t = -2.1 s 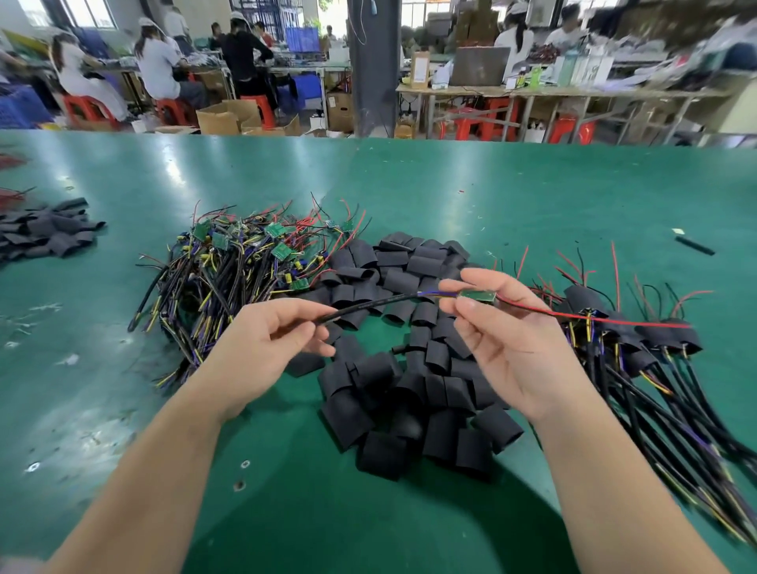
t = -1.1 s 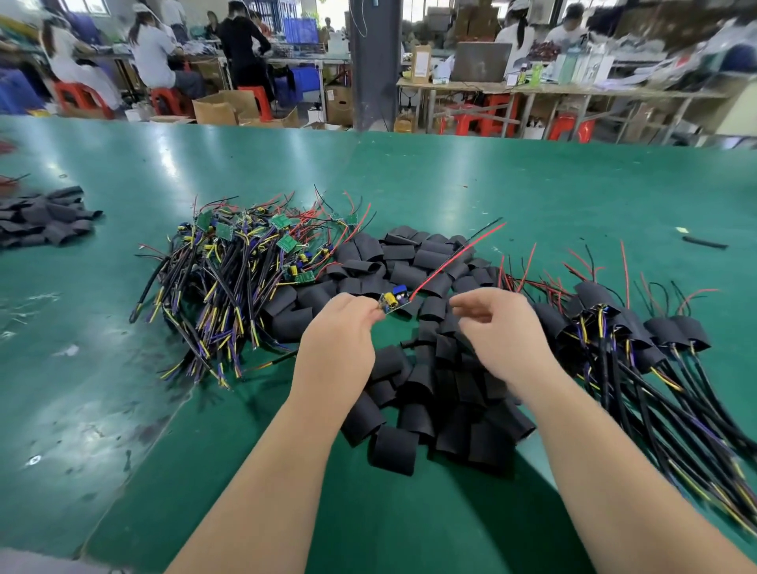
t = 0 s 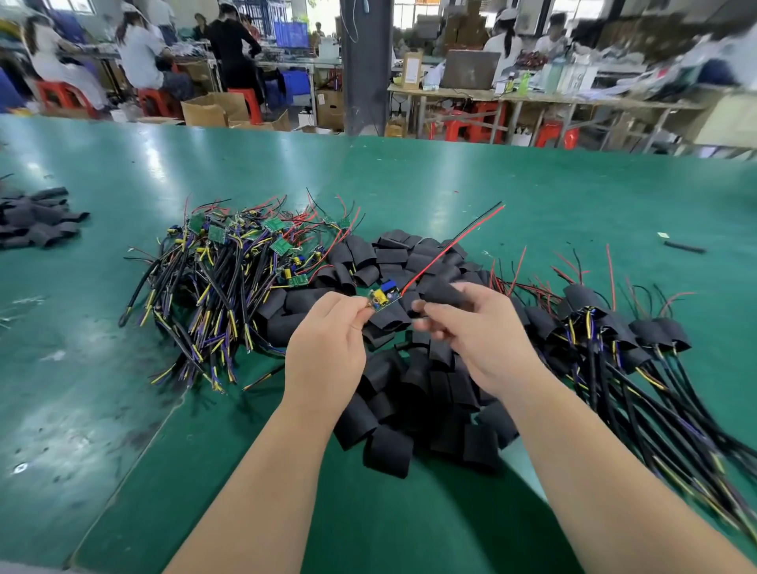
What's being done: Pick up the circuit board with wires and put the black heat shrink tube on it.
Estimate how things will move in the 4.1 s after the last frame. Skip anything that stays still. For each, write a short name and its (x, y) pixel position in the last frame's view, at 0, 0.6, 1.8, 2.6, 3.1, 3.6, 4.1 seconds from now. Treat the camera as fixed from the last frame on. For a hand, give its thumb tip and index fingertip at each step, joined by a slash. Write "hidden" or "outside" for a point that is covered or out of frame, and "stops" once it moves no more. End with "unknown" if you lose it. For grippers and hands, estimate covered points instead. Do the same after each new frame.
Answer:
green circuit board with wires: (384, 295) (389, 300) (396, 307) (397, 308) (400, 311) (406, 317) (413, 318)
black heat shrink tube: (441, 292) (485, 304) (465, 338) hidden hidden hidden hidden
black heat shrink tube: hidden hidden hidden (465, 349) (559, 266) (506, 279) (447, 307)
left hand: (362, 309)/(365, 306) (367, 312)/(369, 311) (373, 317)/(376, 315) (372, 315)/(375, 315) (373, 318)/(378, 316) (377, 321)/(384, 318) (385, 321)/(391, 326)
right hand: (425, 309)/(425, 297) (494, 291)/(464, 292) (472, 336)/(449, 320) (447, 356)/(454, 322) (585, 261)/(554, 260) (516, 278)/(526, 290) (449, 319)/(449, 293)

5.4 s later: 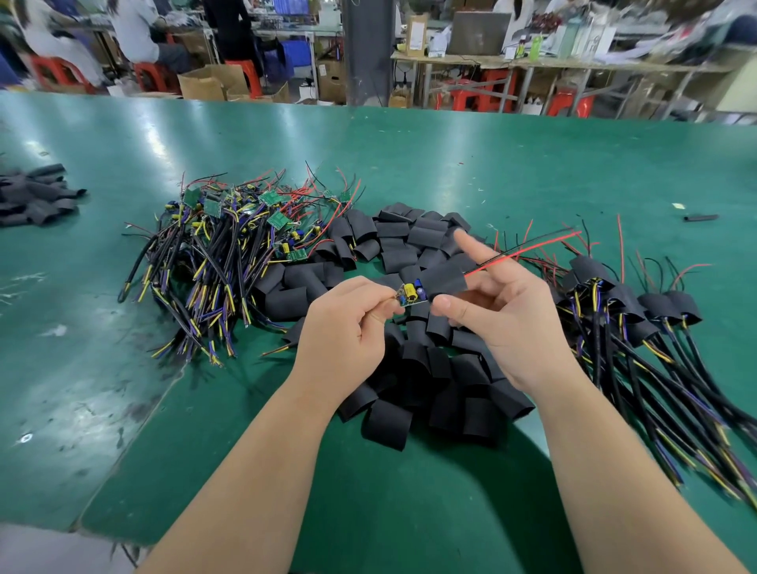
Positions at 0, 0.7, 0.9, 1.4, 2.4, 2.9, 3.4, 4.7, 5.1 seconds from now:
green circuit board with wires: (413, 292) (413, 294) (417, 297) (420, 287) (425, 277) hidden hidden hidden hidden
black heat shrink tube: (446, 277) (436, 281) (418, 296) (422, 286) (426, 276) hidden hidden hidden hidden
green circuit board with wires: hidden hidden hidden hidden hidden hidden hidden (410, 300) (380, 270)
black heat shrink tube: (357, 400) (357, 400) (357, 400) (357, 400) (357, 400) (357, 400) (357, 400) (357, 400) (353, 380)
left hand: (385, 295)/(391, 301) (386, 300)/(392, 306) (389, 303)/(390, 312) (405, 300)/(402, 300) (408, 291)/(404, 285) (312, 268)/(311, 243) (244, 249)/(245, 260) (384, 294)/(391, 288) (358, 275)/(366, 276)
right hand: (430, 306)/(447, 242) (443, 277)/(435, 248) (418, 301)/(419, 258) (441, 281)/(424, 269) (434, 280)/(433, 257) (625, 273)/(677, 235) (549, 271)/(545, 248) (435, 345)/(459, 355) (326, 389)/(332, 352)

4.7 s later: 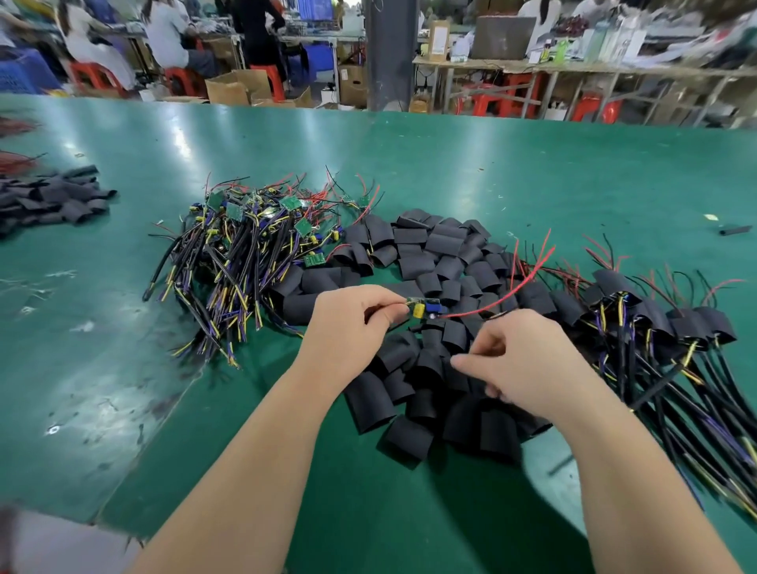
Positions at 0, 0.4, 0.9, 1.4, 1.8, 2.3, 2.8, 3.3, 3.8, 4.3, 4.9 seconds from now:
green circuit board with wires: (426, 309) (396, 278) (399, 282) (421, 342) (413, 334) (410, 338) (404, 311) (431, 297) (424, 301) stops
black heat shrink tube: (369, 400) (367, 389) (438, 309) (609, 248) (592, 252) (582, 255) (561, 257) (480, 284) (474, 297) (475, 300) (469, 297)
left hand: (400, 302)/(407, 296) (374, 282)/(382, 283) (379, 287)/(385, 288) (399, 333)/(401, 343) (390, 326)/(397, 336) (390, 328)/(396, 343) (388, 308)/(391, 320) (407, 303)/(418, 317) (400, 299)/(410, 307) (406, 303)/(413, 321) (411, 300)/(412, 319)
right hand: (450, 355)/(475, 366) (340, 396)/(347, 358) (415, 325)/(471, 340) (644, 235)/(609, 227) (626, 233)/(579, 228) (614, 232)/(552, 230) (581, 245)/(554, 227) (479, 291)/(479, 274) (467, 320)/(481, 282) (436, 317)/(466, 264) (461, 306)/(456, 280)

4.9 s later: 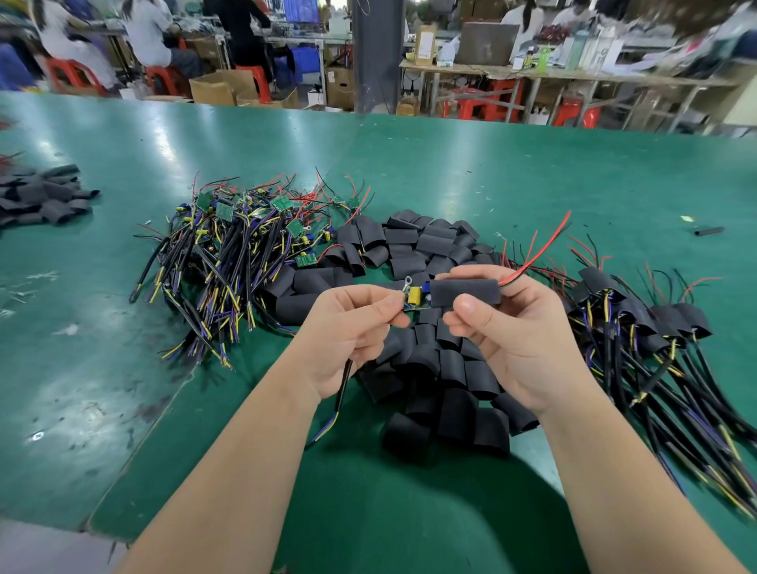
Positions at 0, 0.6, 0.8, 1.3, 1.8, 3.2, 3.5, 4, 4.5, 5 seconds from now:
green circuit board with wires: (420, 296) (428, 303) (430, 310) (431, 304) (440, 295) hidden hidden hidden (555, 328) (555, 328)
black heat shrink tube: (465, 292) (459, 295) (443, 306) (433, 303) (442, 294) hidden hidden hidden (555, 328) (555, 328)
green circuit board with wires: hidden hidden hidden hidden hidden (402, 226) (458, 269) (447, 293) (374, 271) (367, 270)
black heat shrink tube: hidden hidden hidden hidden hidden hidden hidden hidden (402, 359) (405, 330)
left hand: (406, 297)/(408, 316) (409, 316)/(419, 318) (409, 322)/(413, 331) (404, 318)/(399, 330) (403, 297)/(414, 313) (345, 241)/(354, 244) (394, 282)/(412, 290) (424, 301)/(428, 284) (351, 274)/(361, 285) (343, 272)/(358, 285)
right hand: (456, 302)/(450, 278) (455, 294)/(444, 293) (441, 305)/(426, 295) (427, 315)/(441, 261) (441, 296)/(451, 271) (467, 306)/(460, 293) (486, 274)/(486, 251) (464, 283)/(465, 287) (372, 375)/(369, 331) (418, 317)/(421, 327)

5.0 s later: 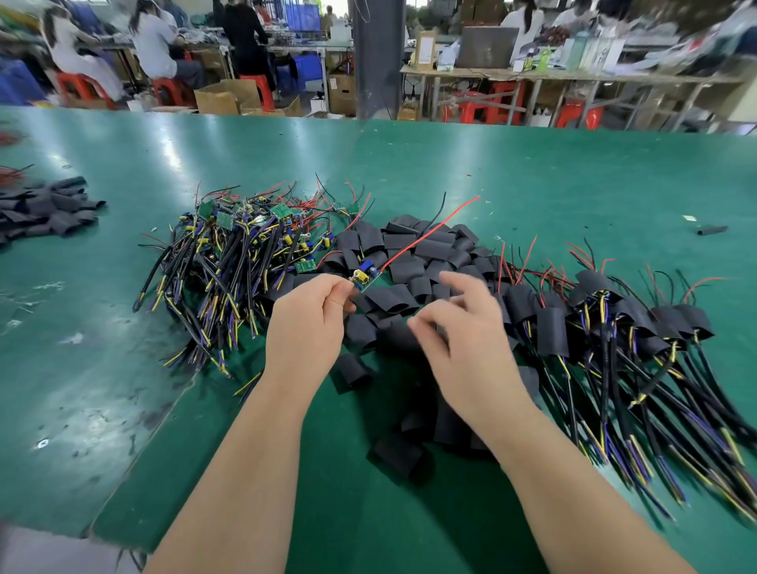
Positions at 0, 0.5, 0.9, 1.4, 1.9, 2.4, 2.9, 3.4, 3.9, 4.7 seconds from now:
green circuit board with wires: (364, 276) (377, 283) (381, 289) (378, 286) (378, 287) (379, 285) (399, 301) (388, 294) (379, 288) (379, 286)
black heat shrink tube: hidden hidden hidden hidden hidden (432, 336) (552, 258) (564, 248) (557, 251) (551, 257)
left hand: (340, 278)/(355, 291) (349, 285)/(362, 298) (355, 289)/(366, 300) (351, 286)/(363, 295) (352, 285)/(363, 294) (351, 283)/(364, 291) (370, 292)/(387, 307) (359, 287)/(377, 303) (351, 282)/(367, 298) (352, 280)/(370, 302)
right hand: (414, 323)/(418, 332) (495, 278)/(496, 293) (439, 332)/(441, 296) (390, 385)/(378, 338) (400, 401)/(386, 340) (412, 357)/(409, 313) (572, 250)/(550, 252) (592, 242)/(550, 241) (581, 240)/(529, 234) (564, 249)/(511, 235)

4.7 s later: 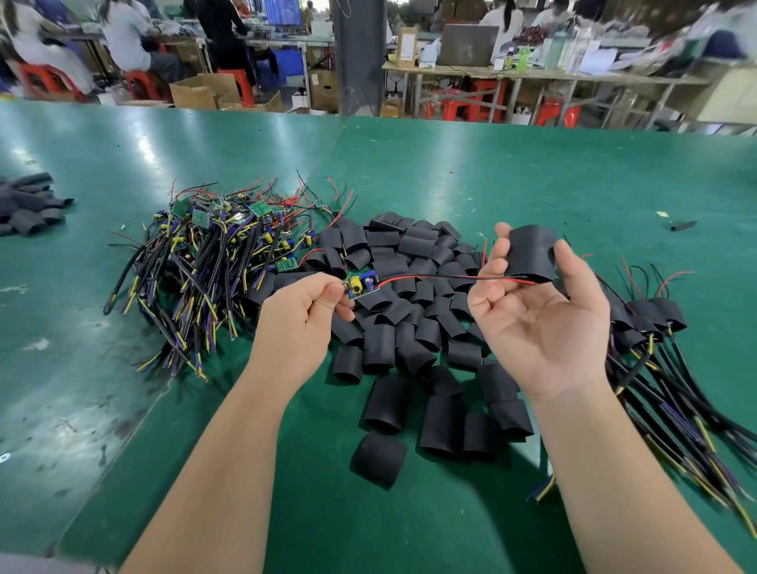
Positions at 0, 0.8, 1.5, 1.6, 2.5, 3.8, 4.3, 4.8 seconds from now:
green circuit board with wires: (361, 284) (353, 281) (396, 298) (394, 297) (397, 300) (510, 257) (578, 280) (626, 300)
black heat shrink tube: (531, 252) (517, 248) (441, 280) (439, 283) (421, 297) (512, 254) (578, 280) (626, 300)
left hand: (333, 278)/(352, 301) (328, 279)/(346, 303) (373, 288)/(390, 305) (370, 287)/(387, 306) (382, 298)/(384, 293) (341, 273)/(341, 279) (265, 285)/(261, 258) (247, 269)/(225, 261)
right hand: (544, 244)/(492, 231) (534, 244)/(506, 238) (440, 285)/(454, 270) (442, 290)/(456, 257) (427, 292)/(420, 294) (504, 259)/(513, 255) (557, 289)/(567, 267) (505, 288)/(497, 271)

